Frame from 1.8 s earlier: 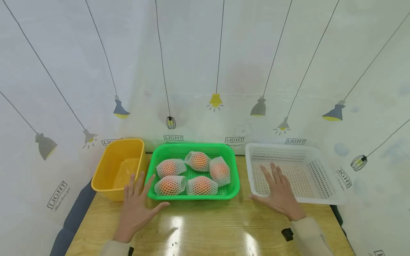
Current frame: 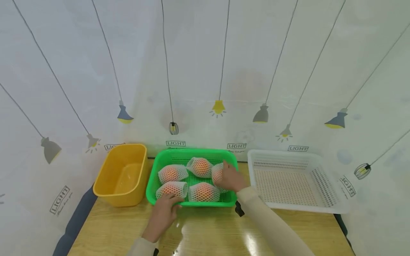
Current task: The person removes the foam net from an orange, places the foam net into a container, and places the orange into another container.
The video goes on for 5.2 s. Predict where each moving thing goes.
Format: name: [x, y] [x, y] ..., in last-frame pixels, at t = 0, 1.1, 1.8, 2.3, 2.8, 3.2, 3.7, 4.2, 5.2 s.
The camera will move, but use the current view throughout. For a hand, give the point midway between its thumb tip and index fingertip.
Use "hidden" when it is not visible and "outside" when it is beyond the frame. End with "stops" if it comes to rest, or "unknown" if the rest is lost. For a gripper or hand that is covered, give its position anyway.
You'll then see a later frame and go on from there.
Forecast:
orange: [220, 174] [217, 178] [221, 173] [228, 174] [228, 185] [227, 195] [220, 212] [215, 229] [214, 238]
white foam net: [219, 174] [216, 177] [221, 172] [228, 174] [228, 186] [226, 195] [220, 212] [215, 229] [214, 236]
left hand: [185, 199] [184, 200] [184, 201] [183, 200] [184, 200] [189, 200] [199, 209] [209, 216] [212, 226]
right hand: [220, 168] [216, 176] [222, 170] [228, 171] [229, 182] [228, 191] [222, 206] [217, 222] [216, 224]

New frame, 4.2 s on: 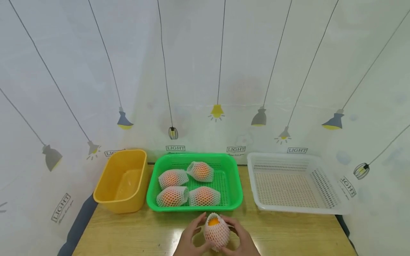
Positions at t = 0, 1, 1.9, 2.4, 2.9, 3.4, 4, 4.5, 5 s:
orange: [217, 233] [216, 242] [214, 244] [215, 243] [214, 241] stops
white foam net: [217, 233] [216, 241] [214, 241] [215, 240] [213, 238] [213, 238] stops
left hand: [210, 220] [214, 230] [212, 230] [213, 230] [211, 229] [209, 227] [213, 224] [213, 227] [209, 228]

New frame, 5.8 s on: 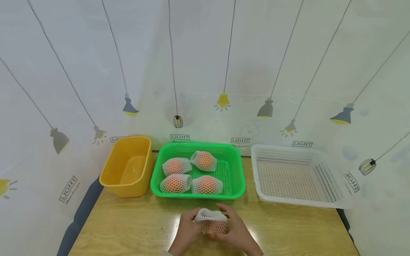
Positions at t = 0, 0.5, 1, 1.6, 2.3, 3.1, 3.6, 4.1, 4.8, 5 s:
orange: [217, 226] [216, 226] [216, 226] [216, 226] [216, 226] [217, 227] [216, 226] [216, 227] [220, 220] [226, 211]
white foam net: [212, 220] [208, 214] [193, 202] [162, 172] [134, 143] [129, 156] [133, 166] stops
left hand: [212, 212] [205, 204] [191, 194] [159, 163] [132, 136] [133, 148] [135, 146] [146, 144] [172, 157] [179, 165]
right hand: [214, 213] [214, 216] [214, 219] [214, 219] [215, 219] [215, 219] [215, 219] [215, 219] [218, 213] [225, 205]

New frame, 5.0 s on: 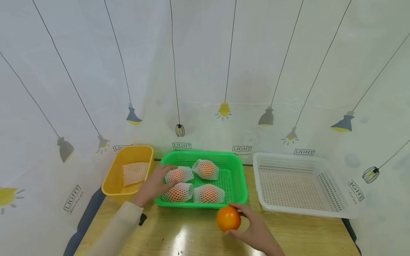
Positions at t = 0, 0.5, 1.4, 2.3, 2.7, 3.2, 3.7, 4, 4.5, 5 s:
orange: [228, 220] [244, 200] [264, 168] [269, 168] [266, 171] [265, 171] [265, 173] [268, 175] [270, 176] [272, 177]
left hand: [180, 172] [190, 196] [190, 201] stops
right hand: [226, 213] [241, 194] [260, 164] [266, 166] [262, 169] [261, 168] [262, 168] [263, 168] stops

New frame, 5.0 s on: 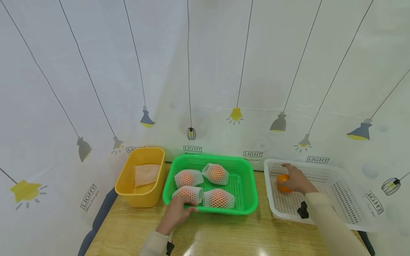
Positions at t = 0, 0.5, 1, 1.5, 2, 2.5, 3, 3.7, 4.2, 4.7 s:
orange: [218, 199] [218, 199] [218, 199] [218, 199] [217, 198] [216, 198] [221, 195] [231, 194] [239, 206] [241, 224]
white foam net: [218, 199] [218, 199] [218, 199] [218, 199] [216, 198] [215, 198] [219, 195] [230, 194] [239, 207] [241, 225]
left hand: [199, 204] [199, 203] [199, 203] [199, 203] [199, 203] [199, 203] [199, 203] [199, 203] [200, 204] [213, 212]
right hand: [275, 171] [266, 172] [244, 175] [225, 185] [217, 191] [217, 192] [221, 190] [232, 189] [243, 201] [243, 215]

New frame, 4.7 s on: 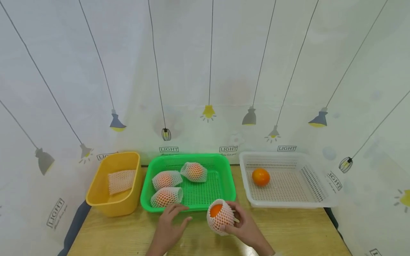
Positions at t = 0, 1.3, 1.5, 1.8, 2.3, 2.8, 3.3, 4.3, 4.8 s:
orange: [220, 217] [212, 238] [212, 238] [211, 238] [211, 239] [212, 238] [210, 238] [210, 239] [210, 242]
white foam net: [220, 218] [212, 240] [212, 240] [211, 238] [211, 238] [212, 238] [209, 237] stops
left hand: [192, 210] [211, 231] [210, 231] [210, 230] [207, 227] [208, 225] [209, 228] stops
right hand: [222, 209] [213, 229] stops

